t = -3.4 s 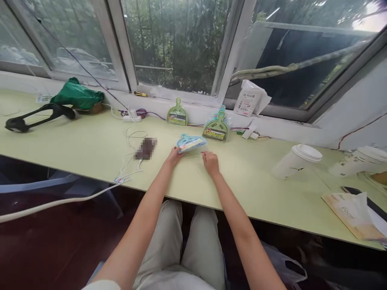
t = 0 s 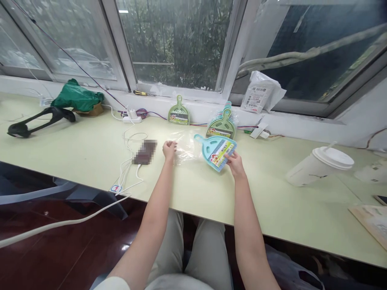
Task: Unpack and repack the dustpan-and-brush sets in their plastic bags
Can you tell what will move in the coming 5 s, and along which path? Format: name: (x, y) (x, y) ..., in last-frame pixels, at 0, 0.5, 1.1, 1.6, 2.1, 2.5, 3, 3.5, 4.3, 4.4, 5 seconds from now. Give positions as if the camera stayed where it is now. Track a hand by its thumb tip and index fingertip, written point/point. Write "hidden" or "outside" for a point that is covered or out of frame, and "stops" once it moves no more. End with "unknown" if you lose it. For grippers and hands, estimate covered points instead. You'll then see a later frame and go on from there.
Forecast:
light blue dustpan: (217, 151) (218, 148) (203, 149) (212, 155) (200, 153) (195, 160) (198, 159) (220, 166) (215, 165) (219, 162) (195, 147)
light blue hand brush: (216, 151) (217, 147) (202, 149) (211, 152) (225, 156) (226, 166) (227, 171) (217, 165) (212, 166) (214, 161) (194, 147)
colorful label card of the blue set: (222, 154) (221, 150) (223, 151) (274, 173) (274, 173) (274, 173) (274, 173) (274, 173) (274, 173) (274, 173) (228, 154)
clear plastic bag of the blue set: (186, 149) (168, 129) (163, 135) stops
left hand: (177, 143)/(176, 144) (159, 131)/(148, 132) (192, 144)/(195, 145) (206, 151)/(207, 145) (190, 144)/(193, 149) (188, 148)/(187, 151) (186, 152)/(185, 156) (206, 160)/(206, 161) (203, 154)/(204, 149) (208, 155)/(207, 149) (187, 146)/(186, 145)
right hand: (224, 154)/(226, 150) (223, 151)/(226, 149) (229, 154)/(225, 155) (217, 151)/(217, 149) (234, 151)/(226, 151) (228, 159)/(230, 160) (225, 164)/(229, 164) (214, 159)/(214, 159) (211, 157)/(212, 157) (215, 154)/(216, 155) (230, 162)/(228, 158)

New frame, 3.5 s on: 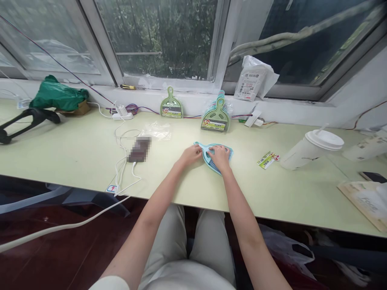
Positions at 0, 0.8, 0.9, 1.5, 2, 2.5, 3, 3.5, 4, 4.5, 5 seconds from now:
light blue dustpan: (216, 157) (211, 156) (215, 153) (190, 140) (187, 141) (200, 144) (199, 141) (200, 142) (203, 142) (209, 141) (207, 144)
light blue hand brush: (213, 156) (208, 157) (210, 152) (189, 140) (187, 141) (198, 142) (198, 139) (199, 141) (202, 141) (208, 139) (205, 142)
colorful label card of the blue set: (268, 160) (268, 160) (268, 160) (224, 145) (211, 150) (202, 147) (202, 144) (203, 146) (207, 146) (212, 146) (210, 148)
clear plastic bag of the blue set: (157, 130) (157, 130) (157, 130) (157, 130) (157, 130) (157, 130) (157, 130) (157, 130) (157, 130) (181, 139) (175, 139)
left hand: (202, 153)/(202, 153) (199, 147)/(199, 142) (203, 147)/(202, 141) (181, 140)/(181, 139) (182, 140)/(178, 138) (196, 142)/(195, 140) (196, 147)/(192, 139) (197, 146)/(191, 139) (185, 137)/(184, 134) (182, 150)/(186, 150) (188, 148)/(190, 144)
right hand: (209, 151)/(209, 151) (206, 149)/(208, 149) (210, 146)/(211, 146) (225, 153)/(223, 149) (209, 152)/(211, 147) (198, 150)/(198, 141) (206, 144)/(218, 140) (206, 145)/(207, 144) (207, 147)/(209, 145) (213, 146)/(216, 144) (211, 149)/(214, 146)

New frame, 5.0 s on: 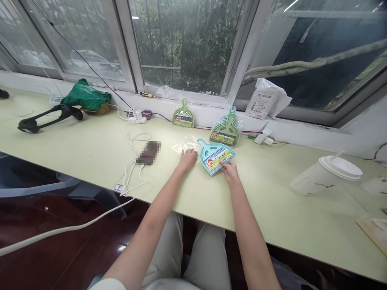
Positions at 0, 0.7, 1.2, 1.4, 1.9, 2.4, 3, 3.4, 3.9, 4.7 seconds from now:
light blue dustpan: (215, 155) (209, 160) (210, 156) (212, 152) (215, 149) (220, 147) (222, 149) (217, 149) (219, 150) (210, 149)
light blue hand brush: (214, 154) (207, 158) (209, 154) (211, 149) (214, 146) (219, 146) (221, 146) (216, 147) (218, 148) (210, 146)
colorful label card of the blue set: (218, 160) (213, 162) (213, 159) (214, 156) (217, 154) (222, 153) (223, 154) (218, 155) (220, 157) (211, 153)
clear plastic bag of the blue set: (186, 147) (189, 146) (202, 142) (204, 142) (212, 143) (217, 144) (220, 146) (217, 149) (219, 150) (211, 151)
left hand: (196, 157)/(198, 153) (189, 153)/(197, 145) (203, 153)/(206, 148) (194, 144)/(192, 141) (212, 155)/(211, 149) (213, 156)/(210, 152) (218, 160)/(212, 152) (212, 157)/(208, 150) (211, 158)/(208, 149) unknown
right hand: (219, 161)/(222, 159) (214, 163)/(216, 160) (212, 160)/(216, 156) (214, 158)/(218, 156) (218, 156)/(222, 153) (221, 156)/(226, 153) (223, 157)/(228, 154) (220, 156)/(223, 154) (228, 154)/(227, 155) (219, 156)/(218, 158)

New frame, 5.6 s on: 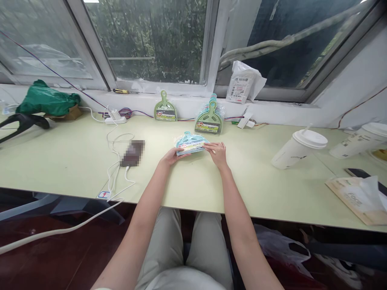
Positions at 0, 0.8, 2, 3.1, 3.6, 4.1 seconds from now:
light blue dustpan: (192, 144) (198, 145) (207, 123) stops
light blue hand brush: (192, 142) (198, 142) (207, 122) stops
colorful label card of the blue set: (193, 147) (198, 149) (206, 130) stops
clear plastic bag of the blue set: (192, 144) (198, 145) (207, 123) stops
light green dustpan: (165, 110) (165, 110) (165, 110) (165, 110) (164, 114) (163, 118)
green hand brush with gray bristles: (165, 109) (165, 109) (165, 109) (165, 109) (164, 113) (162, 117)
clear plastic bag of the green set: (165, 110) (165, 110) (165, 110) (165, 110) (164, 114) (163, 119)
left hand: (183, 149)/(186, 146) (190, 148)/(188, 140) (197, 130)/(193, 123) (169, 134)/(163, 128) unknown
right hand: (205, 149)/(202, 147) (208, 147)/(211, 144) (215, 127)/(224, 122) (187, 158)/(184, 152) (185, 156)/(183, 150) (186, 155)/(184, 148)

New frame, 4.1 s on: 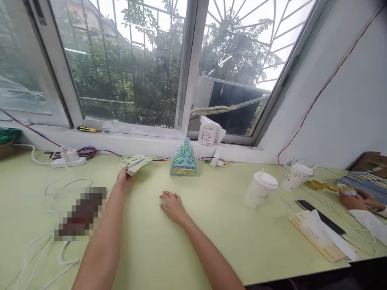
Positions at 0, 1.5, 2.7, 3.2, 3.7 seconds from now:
light green dustpan: (137, 164) (170, 188) (176, 206) (205, 191) (175, 201)
green hand brush with gray bristles: (136, 162) (169, 186) (174, 204) (203, 188) (175, 198)
colorful label card of the green set: (140, 166) (176, 194) (180, 206) (205, 194) (181, 207)
clear plastic bag of the green set: (137, 164) (170, 190) (168, 200) (128, 181) (126, 181)
left hand: (129, 168)/(131, 166) (166, 200)/(161, 193) (159, 188)/(154, 180) (113, 170)/(110, 170) (164, 190)/(166, 192)
right hand: (162, 207)/(160, 198) (184, 203)/(180, 205) (186, 205)/(187, 195) (210, 198)/(214, 194) (189, 206)/(190, 207)

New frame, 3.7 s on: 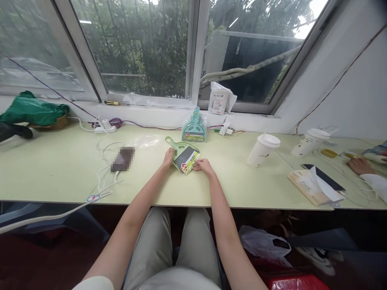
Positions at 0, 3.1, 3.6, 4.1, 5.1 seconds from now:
light green dustpan: (184, 155) (174, 161) stops
green hand brush with gray bristles: (184, 154) (215, 165) (215, 165) (215, 165) (204, 163)
colorful label card of the green set: (190, 162) (234, 155) stops

